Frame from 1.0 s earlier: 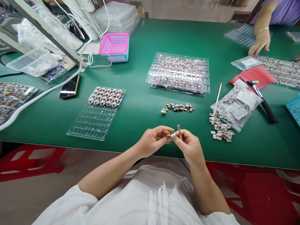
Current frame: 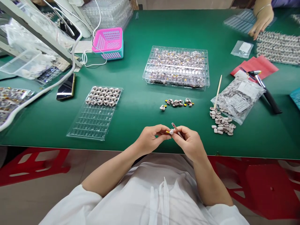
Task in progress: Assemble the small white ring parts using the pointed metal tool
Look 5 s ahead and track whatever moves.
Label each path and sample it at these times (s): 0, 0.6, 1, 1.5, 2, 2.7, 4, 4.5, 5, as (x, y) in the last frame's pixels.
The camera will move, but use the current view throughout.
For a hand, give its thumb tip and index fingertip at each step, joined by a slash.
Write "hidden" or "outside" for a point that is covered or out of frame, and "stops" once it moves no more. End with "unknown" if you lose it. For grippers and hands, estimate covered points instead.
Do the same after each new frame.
pointed metal tool (tweezers): (178, 132) (179, 140) (177, 140) (170, 144) (171, 143) (174, 147) (203, 139) (208, 152) (203, 146)
left hand: (170, 137)/(171, 134) (173, 137)/(170, 133) (170, 140)/(170, 137) (173, 140)/(171, 136) (173, 139)/(171, 135) (172, 145)/(173, 147) (172, 133)/(171, 131) (175, 132)/(174, 131) (175, 133)/(174, 131)
right hand: (172, 133)/(172, 135) (174, 138)/(171, 137) (175, 140)/(173, 138) (176, 143)/(169, 140) (177, 140)/(172, 137) (178, 141)/(174, 137) (191, 138)/(188, 135) (192, 146)/(191, 141) (187, 141)/(187, 139)

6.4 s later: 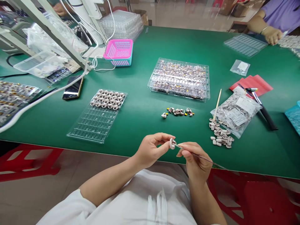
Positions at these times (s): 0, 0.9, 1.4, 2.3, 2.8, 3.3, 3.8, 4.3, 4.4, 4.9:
pointed metal tool (tweezers): (202, 157) (200, 148) (188, 143) (190, 143) (188, 143) (194, 143) (185, 141) (187, 142) stops
left hand: (173, 143)/(175, 140) (170, 143)/(174, 143) (175, 143)/(177, 142) (175, 147)/(180, 145) (174, 149)/(179, 146) (174, 139)/(174, 137) (175, 141)/(175, 138) (175, 143)/(174, 140) (174, 145)/(174, 141) (175, 146)/(175, 141)
right hand: (184, 152)/(184, 149) (191, 146)/(187, 146) (174, 146)/(175, 141) (176, 145)/(179, 146) (175, 146)/(179, 148) (181, 147)/(180, 143) (174, 145)/(174, 147) (177, 144)/(176, 147) stops

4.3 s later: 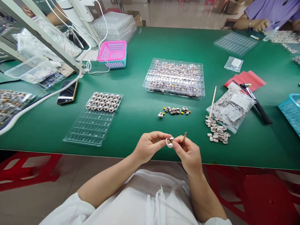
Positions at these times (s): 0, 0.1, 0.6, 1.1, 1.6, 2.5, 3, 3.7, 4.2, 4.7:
pointed metal tool (tweezers): (184, 140) (183, 141) (184, 140) (185, 143) (196, 146) (196, 150) (192, 145) (200, 169) (232, 146) (213, 130)
white ring part with yellow tab: (169, 142) (169, 143) (171, 144) (171, 144) (165, 140) (168, 143) (167, 147) (169, 150) (170, 141) (172, 141)
left hand: (171, 141)/(170, 138) (170, 143)/(171, 139) (171, 144)/(171, 139) (172, 146)/(171, 141) (169, 141)/(167, 138) (168, 143)/(170, 140) (170, 148)/(170, 144) (173, 150)/(171, 150) (172, 142)/(172, 142) (174, 143)/(172, 142)
right hand: (174, 142)/(173, 145) (173, 143)/(173, 145) (173, 143)/(173, 146) (173, 144)/(175, 143) (187, 143)/(182, 137) (184, 148)/(183, 146) (185, 146)/(182, 145) (181, 162)/(174, 161) (234, 145)/(228, 138) (212, 129)/(212, 130)

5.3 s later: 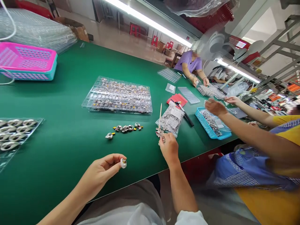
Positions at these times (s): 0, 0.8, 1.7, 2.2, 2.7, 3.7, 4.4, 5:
pointed metal tool (tweezers): (163, 139) (132, 179) (135, 173) (139, 168) (138, 168) (140, 166) (140, 163) (138, 168)
white ring part with yellow tab: (123, 163) (113, 169) (111, 165) (115, 167) (115, 169) (118, 168) (117, 168) (119, 171)
left hand: (125, 162)/(126, 161) (113, 167)/(117, 165) (111, 163)/(112, 161) (113, 166)/(116, 163) (114, 167)/(118, 163) (115, 167)/(120, 161) (112, 168)/(122, 158) (114, 171)/(122, 162)
right hand: (163, 138)/(162, 138) (125, 170)/(125, 166) (125, 168)/(124, 162) (123, 170)/(122, 166) (120, 169)/(119, 163) (122, 168)/(122, 162) (121, 167)/(121, 161) (124, 169)/(119, 164)

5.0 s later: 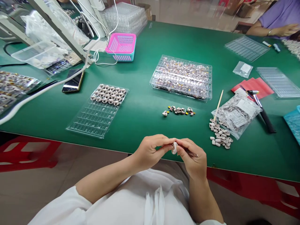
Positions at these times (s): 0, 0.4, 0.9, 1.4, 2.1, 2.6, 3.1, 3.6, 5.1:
pointed metal tool (tweezers): (191, 154) (187, 156) (190, 168) (177, 169) (200, 173) (195, 170) (177, 158) (181, 165) (177, 165)
white ring part with yellow tab: (174, 148) (173, 151) (171, 153) (172, 155) (182, 161) (176, 156) (178, 147) (174, 150) (167, 149)
left hand: (172, 146)/(179, 142) (172, 149)/(177, 148) (173, 151)/(170, 149) (175, 151)/(171, 143) (180, 169)/(188, 145) (175, 162)/(182, 143) (175, 149)/(176, 147) (176, 149)/(173, 150) (165, 148)/(168, 146)
right hand: (177, 148)/(175, 142) (176, 151)/(173, 143) (174, 153)/(174, 148) (174, 155)/(169, 143) (178, 158)/(174, 153) (174, 154)/(170, 150) (176, 148)/(175, 139) (176, 152)/(173, 142) (170, 152)/(166, 140)

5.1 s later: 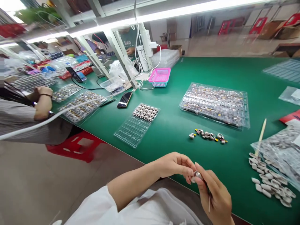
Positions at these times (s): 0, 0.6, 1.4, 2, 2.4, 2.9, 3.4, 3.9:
pointed metal tool (tweezers): (209, 200) (211, 194) (198, 193) (222, 189) (218, 187) (215, 184) (217, 183) (224, 181)
white ring part with yellow tab: (197, 176) (145, 122) (149, 123) stops
white ring part with yellow tab: (192, 136) (192, 136) (190, 132) (200, 171) (199, 173) (200, 171) (199, 171) (199, 169)
left hand: (195, 175)/(196, 173) (146, 123)/(147, 123) (196, 137)/(193, 134) (202, 165)/(199, 168) (201, 167)/(199, 171) (202, 167)/(201, 169) (202, 176)/(198, 170) (205, 171)/(203, 168)
right hand: (198, 180)/(197, 165) (201, 179)/(200, 165) (194, 177)/(188, 170) (210, 180)/(206, 169) (207, 181)/(203, 170) (202, 175)/(199, 175) (205, 174)/(202, 174) (205, 172)/(206, 173)

